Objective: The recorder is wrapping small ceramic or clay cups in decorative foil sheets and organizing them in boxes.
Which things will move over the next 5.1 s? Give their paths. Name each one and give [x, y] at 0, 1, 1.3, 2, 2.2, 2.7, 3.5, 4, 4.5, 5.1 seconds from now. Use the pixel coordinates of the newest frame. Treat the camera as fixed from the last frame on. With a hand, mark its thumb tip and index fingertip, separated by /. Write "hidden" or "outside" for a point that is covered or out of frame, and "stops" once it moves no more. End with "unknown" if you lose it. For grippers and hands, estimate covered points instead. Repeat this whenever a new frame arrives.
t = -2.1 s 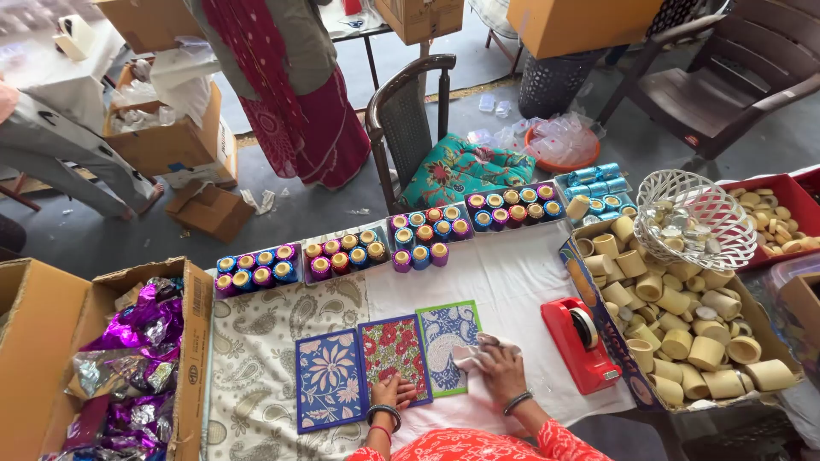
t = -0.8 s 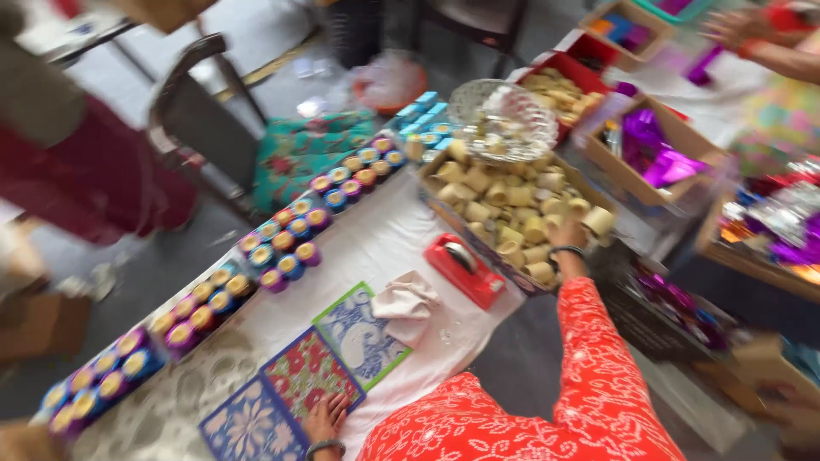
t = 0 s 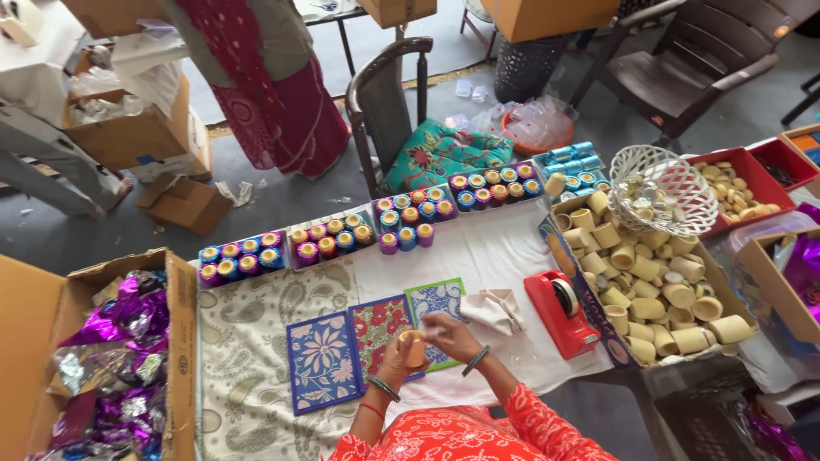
white wiping cloth: [492, 312] [373, 337] [349, 364] [362, 355] [355, 368] [354, 333] [385, 338] [373, 323] [367, 324] [383, 335]
small cream cylindrical cup: [413, 348] hidden hidden hidden [361, 339] [363, 351] [372, 341] [374, 332] [373, 339] [372, 338]
left hand: [412, 336]/[412, 329] [369, 344]/[362, 328] [346, 327]/[366, 327] [353, 327]/[367, 328] [344, 324]/[363, 328] [348, 327]/[364, 344] [360, 335]/[365, 323] [362, 322]/[369, 316] [364, 329]/[375, 333] [372, 334]/[372, 323]
right hand: [424, 340]/[423, 321] [373, 322]/[370, 318] [354, 354]/[357, 337] [364, 345]/[364, 330] [364, 355]/[364, 339] [371, 348]/[357, 331] [381, 340]/[378, 334] [385, 324]/[380, 309] [383, 333]/[377, 317] [383, 335]/[381, 326]

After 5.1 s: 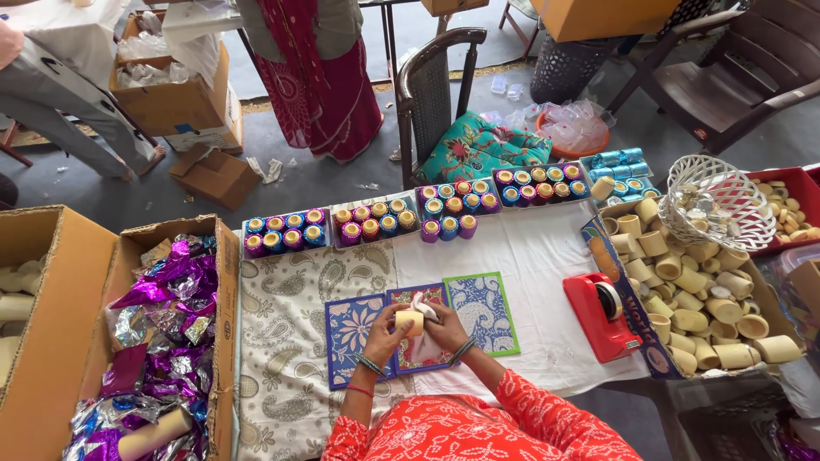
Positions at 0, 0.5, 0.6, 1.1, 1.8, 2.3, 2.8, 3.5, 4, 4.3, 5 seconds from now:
white wiping cloth: [424, 320] [425, 324] [424, 323] [410, 323] [417, 315] [424, 329] [411, 331] [414, 317] [424, 323] [416, 295] [408, 322]
small cream cylindrical cup: [409, 323] [405, 312] [404, 310] [397, 320] [398, 311] [407, 306] [402, 307] [400, 310] [405, 310] [389, 296] hidden
left hand: [409, 319]/[409, 308] [403, 314]/[398, 298] [407, 317]/[397, 296] [382, 305]/[398, 320] [392, 304]/[400, 314] [411, 316]/[402, 300] [390, 302]/[398, 300] [389, 308]/[401, 302] [410, 322]/[405, 298] [390, 305]/[398, 302] [387, 302]/[403, 297]
right hand: [420, 321]/[419, 312] [423, 312]/[422, 302] [423, 308]/[422, 303] [407, 335]/[406, 317] [415, 336]/[412, 316] [419, 312]/[415, 305] [406, 320]/[408, 303] [411, 332]/[410, 311] [416, 312]/[412, 298] [426, 290]/[427, 281] [408, 303]/[419, 303]

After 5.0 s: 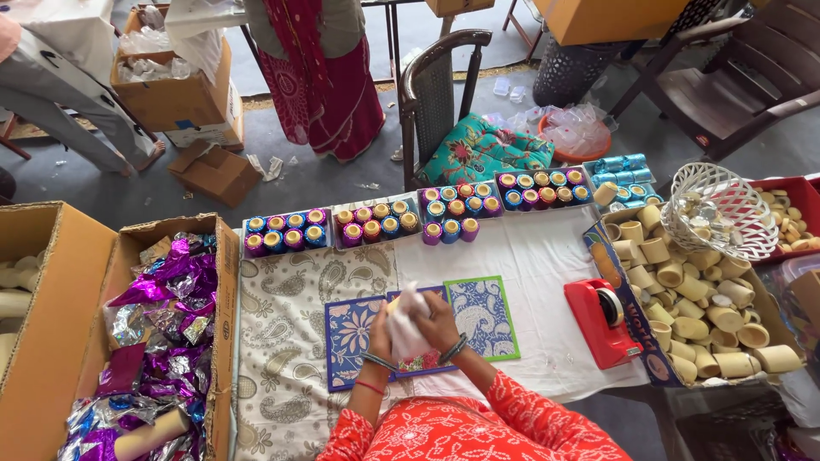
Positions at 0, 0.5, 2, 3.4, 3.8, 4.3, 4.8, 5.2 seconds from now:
white wiping cloth: [407, 324] [408, 341] [413, 342] [435, 306] [420, 320] [424, 322] [424, 321] [421, 314]
small cream cylindrical cup: hidden hidden [396, 314] [413, 311] [410, 306] [413, 303] [411, 302] [406, 301]
left hand: [386, 304]/[403, 299] [388, 304]/[403, 307] [380, 303]/[395, 311] [425, 327]/[411, 305] [417, 309]/[405, 298] [413, 309]/[406, 289] [409, 304]/[409, 296] [408, 303]/[409, 296]
right hand: [407, 305]/[418, 305] [408, 324]/[417, 313] [412, 328]/[414, 314] [426, 297]/[421, 286] [427, 294]/[412, 295] [426, 291]/[415, 291] [425, 289]/[417, 289] [421, 295]/[416, 286]

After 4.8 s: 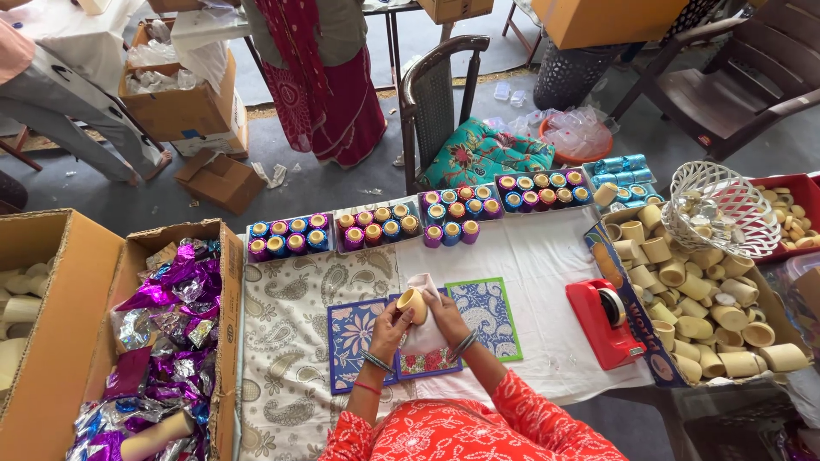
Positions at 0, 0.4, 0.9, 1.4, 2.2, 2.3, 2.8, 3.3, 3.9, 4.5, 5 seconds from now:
white wiping cloth: [425, 325] [422, 318] [428, 324] [420, 336] [417, 317] [416, 329] [430, 318] [410, 333] [419, 323] [419, 317] [422, 317]
small cream cylindrical cup: [413, 306] [407, 305] [413, 310] [397, 302] [407, 311] [402, 323] [399, 319] hidden hidden [402, 306] [404, 306]
left hand: [410, 308]/[410, 301] [410, 308]/[410, 300] [418, 315]/[406, 295] [409, 308]/[387, 291] [395, 305]/[403, 299] [393, 305]/[407, 303] [385, 304]/[402, 312] [389, 310]/[405, 309] [396, 308]/[404, 318] [396, 301]/[404, 293] [398, 305]/[403, 289]
right hand: [425, 293]/[418, 293] [421, 299]/[417, 290] [424, 293]/[417, 295] [422, 305]/[414, 308] [414, 308]/[422, 308] [413, 321]/[426, 315] [434, 293]/[431, 283] [424, 335]/[407, 309] [431, 319]/[426, 304] [423, 309]/[419, 298] [422, 309]/[417, 299]

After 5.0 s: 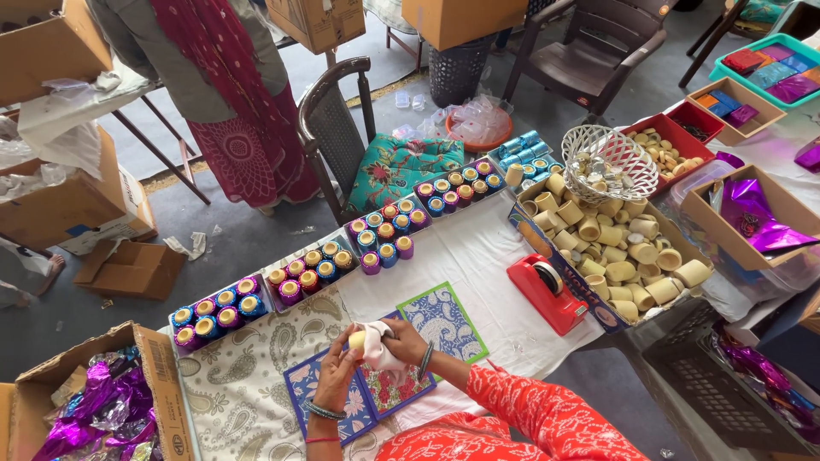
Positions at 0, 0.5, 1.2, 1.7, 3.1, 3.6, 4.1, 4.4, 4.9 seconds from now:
white wiping cloth: [379, 347] [371, 349] [375, 326] [384, 345] [373, 336] [366, 347] [365, 353] [390, 325] [374, 341]
small cream cylindrical cup: [359, 342] [353, 344] [345, 340] [365, 343] [354, 340] [349, 343] [345, 345] [348, 344] [363, 358]
left hand: [352, 344]/[354, 325] [346, 341]/[357, 335] [368, 348]/[346, 327] [377, 348]/[362, 325] [371, 348]/[350, 322] [373, 360]/[357, 338] [343, 343]/[349, 334] [342, 345]/[338, 333] [376, 358]/[346, 329]
right hand: [377, 340]/[370, 331] [375, 339]/[369, 329] [381, 320]/[377, 309] [375, 329]/[363, 336] [371, 328]/[362, 326] [365, 338]/[362, 330] [366, 344]/[364, 328] [390, 315]/[391, 306] [364, 352]/[367, 338]

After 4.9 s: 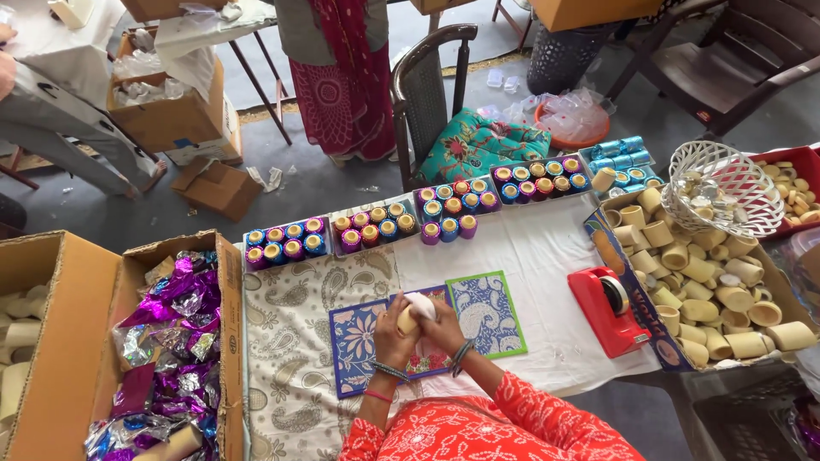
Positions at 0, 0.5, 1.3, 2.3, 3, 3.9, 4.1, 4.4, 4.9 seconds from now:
white wiping cloth: [422, 307] [415, 328] [404, 316] [431, 289] [423, 330] [431, 326] [429, 326] [415, 331] [433, 299]
left hand: [420, 324]/[399, 289] [385, 308]/[405, 325] [384, 303]/[400, 319] [377, 304]/[400, 319] [394, 310]/[408, 331] [405, 320]/[403, 303] [398, 310]/[405, 303] [385, 306]/[402, 309] [377, 309]/[395, 320]
right hand: [410, 315]/[415, 303] [408, 342]/[411, 329] [417, 325]/[396, 306] [427, 297]/[434, 275] [426, 344]/[413, 326] [417, 320]/[412, 312] [411, 329]/[414, 320] [408, 337]/[410, 319] [424, 311]/[426, 300]

